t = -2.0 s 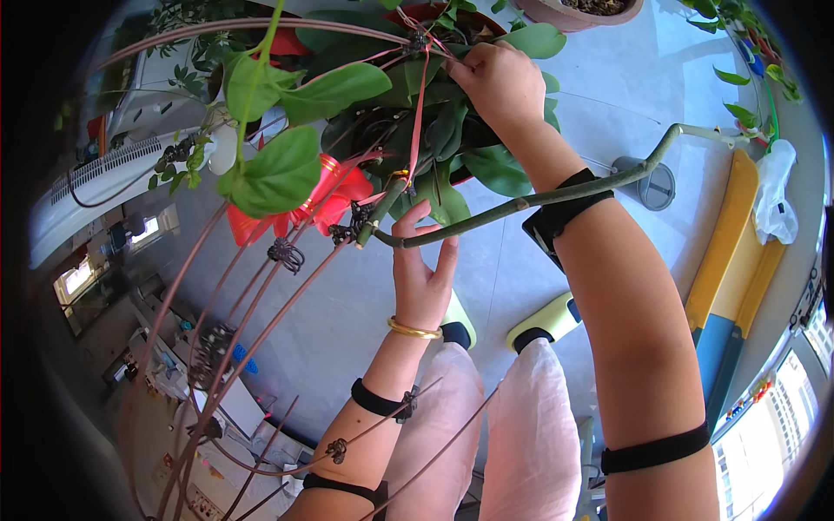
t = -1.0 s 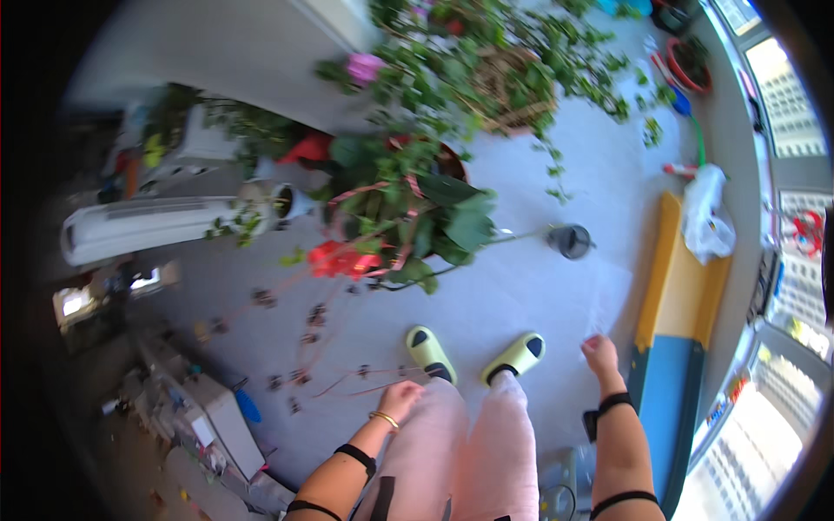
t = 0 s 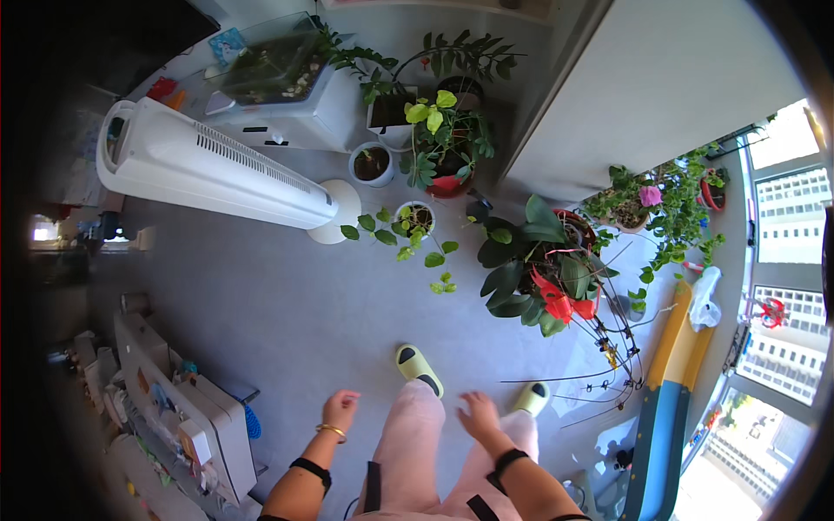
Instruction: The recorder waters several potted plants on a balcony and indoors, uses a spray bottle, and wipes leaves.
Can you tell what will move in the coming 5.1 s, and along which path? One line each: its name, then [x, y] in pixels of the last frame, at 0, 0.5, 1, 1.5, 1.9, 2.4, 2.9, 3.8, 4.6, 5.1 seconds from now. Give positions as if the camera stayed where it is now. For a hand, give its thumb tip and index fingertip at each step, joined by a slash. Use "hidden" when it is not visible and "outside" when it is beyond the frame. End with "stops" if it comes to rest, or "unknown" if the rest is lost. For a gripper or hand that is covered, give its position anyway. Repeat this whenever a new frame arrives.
green spray bottle with black trigger head: [478, 210] [478, 210] [485, 211] [495, 213] [469, 318] [405, 414] [437, 377] [445, 331] [470, 368] [492, 340]
left hand: [354, 401]/[357, 397] [339, 367]/[340, 361] [336, 331]/[338, 329] [381, 293]/[388, 276] [433, 337]/[474, 292] [383, 426]/[405, 406] [432, 398]/[444, 368] [441, 353]/[452, 327] [458, 378]/[465, 359] [483, 359]/[493, 334]
right hand: [460, 409]/[463, 398] [490, 219]/[492, 222] [469, 214]/[474, 211] [505, 228]/[510, 237] [481, 348]/[482, 355] [437, 404]/[453, 407] [482, 349]/[481, 357] [484, 291]/[483, 303] [529, 351]/[518, 352] [548, 305]/[540, 315]

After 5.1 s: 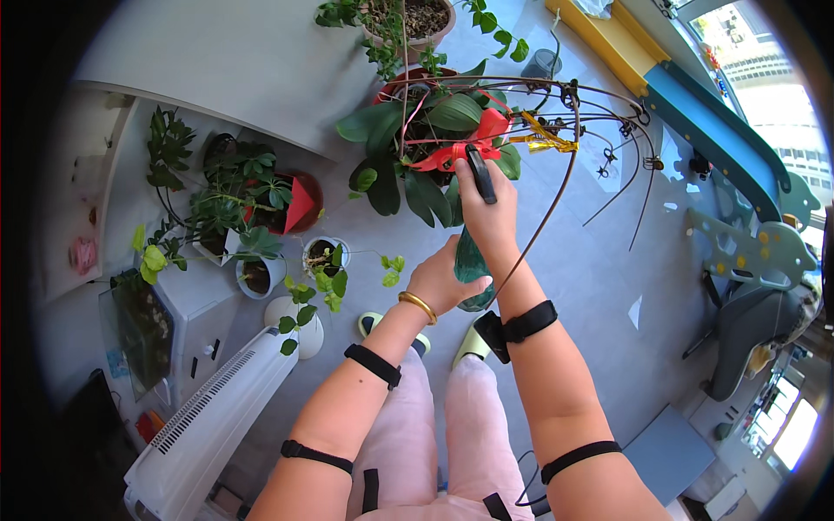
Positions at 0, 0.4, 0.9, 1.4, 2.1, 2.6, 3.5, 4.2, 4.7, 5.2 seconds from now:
green spray bottle with black trigger head: [472, 255] [448, 255] [433, 258] [400, 279] [326, 329] [340, 317] [308, 351] [223, 322] [179, 321] [189, 292]
left hand: [487, 280]/[468, 247] [460, 284]/[446, 245] [440, 296]/[430, 255] [413, 308]/[404, 271] [369, 335]/[335, 297] [379, 318]/[353, 297] [350, 364]/[323, 335] [246, 325]/[232, 302] [191, 310]/[182, 300] [214, 305]/[204, 289]
right hand: [460, 166]/[471, 182] [448, 158]/[458, 175] [450, 168]/[446, 186] [379, 200]/[394, 216] [262, 282]/[276, 273] [275, 280]/[296, 275] [251, 322]/[255, 309] [176, 301]/[189, 293] [144, 311]/[155, 302] [149, 262]/[163, 260]

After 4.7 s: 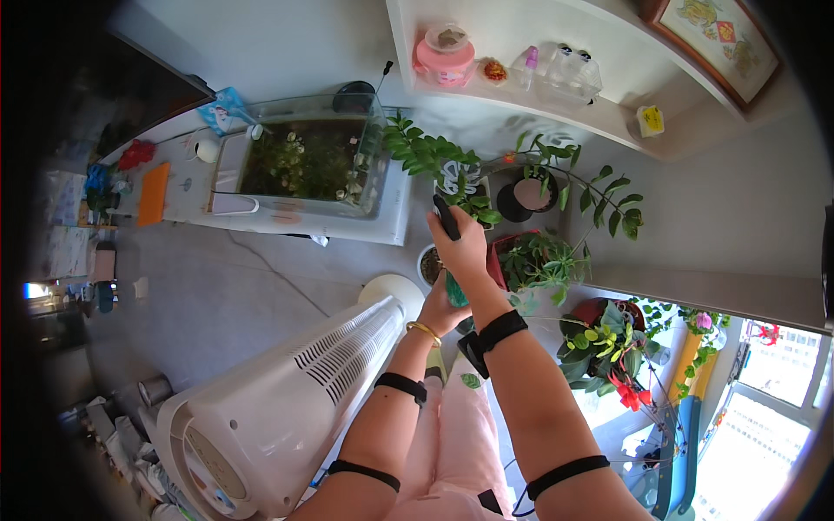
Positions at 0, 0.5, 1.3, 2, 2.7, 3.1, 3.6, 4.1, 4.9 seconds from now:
green spray bottle with black trigger head: [456, 284] [508, 299] [521, 300] [474, 329] [465, 282] [509, 280] [520, 277] [480, 365] [481, 389]
left hand: [483, 301]/[465, 266] [509, 330]/[498, 297] [514, 331]/[513, 296] [485, 355]/[472, 322] [492, 296]/[475, 259] [516, 306]/[501, 277] [523, 308]/[512, 272] [481, 390]/[474, 354] [477, 411]/[471, 377]
right hand: [430, 217]/[445, 228] [520, 236]/[520, 248] [552, 236]/[547, 248] [474, 266]/[478, 274] [434, 214]/[448, 219] [517, 209]/[518, 220] [544, 211]/[537, 222] [497, 314]/[501, 319] [501, 349]/[504, 350]

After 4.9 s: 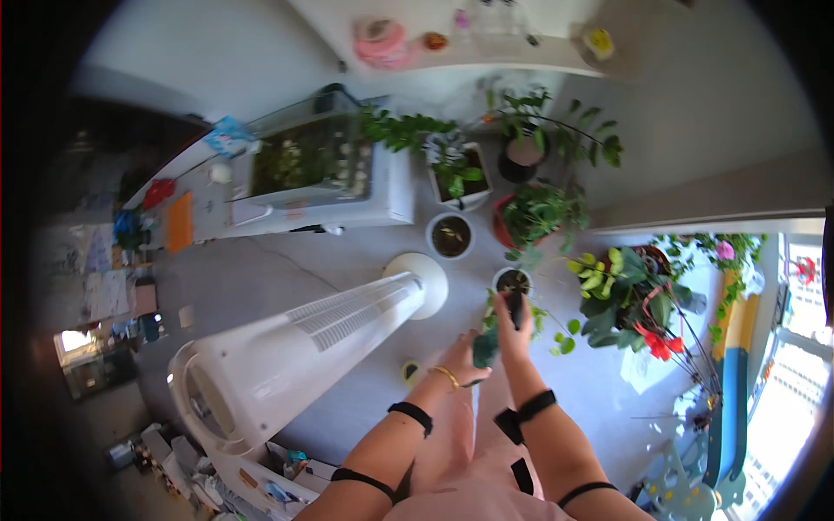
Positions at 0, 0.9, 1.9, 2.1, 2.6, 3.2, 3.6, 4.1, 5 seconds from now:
green spray bottle with black trigger head: [487, 344] [257, 470] [130, 340] [125, 327] [117, 300] [123, 285] [129, 273] [124, 273] [119, 248]
left hand: [489, 369]/[480, 334] [279, 478]/[259, 456] [209, 450]/[213, 453] [167, 423]/[170, 424] [170, 404]/[174, 408] [125, 339]/[124, 337] [120, 317]/[120, 314] [117, 285]/[118, 282] [113, 268]/[114, 265]
right hand: [499, 298]/[503, 300] [232, 463]/[228, 451] [113, 325]/[114, 324] [108, 310]/[109, 309] [106, 288]/[108, 285] [118, 265]/[121, 264] [127, 253]/[130, 253] [123, 252]/[126, 253] [117, 231]/[120, 232]

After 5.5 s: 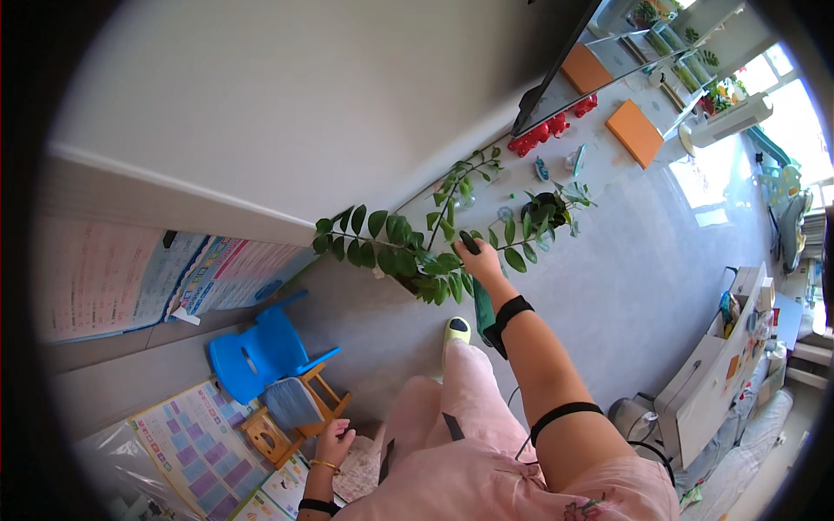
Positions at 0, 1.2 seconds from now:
green spray bottle with black trigger head: [485, 306] [459, 339]
right hand: [456, 243]/[465, 250] [443, 272]/[446, 287]

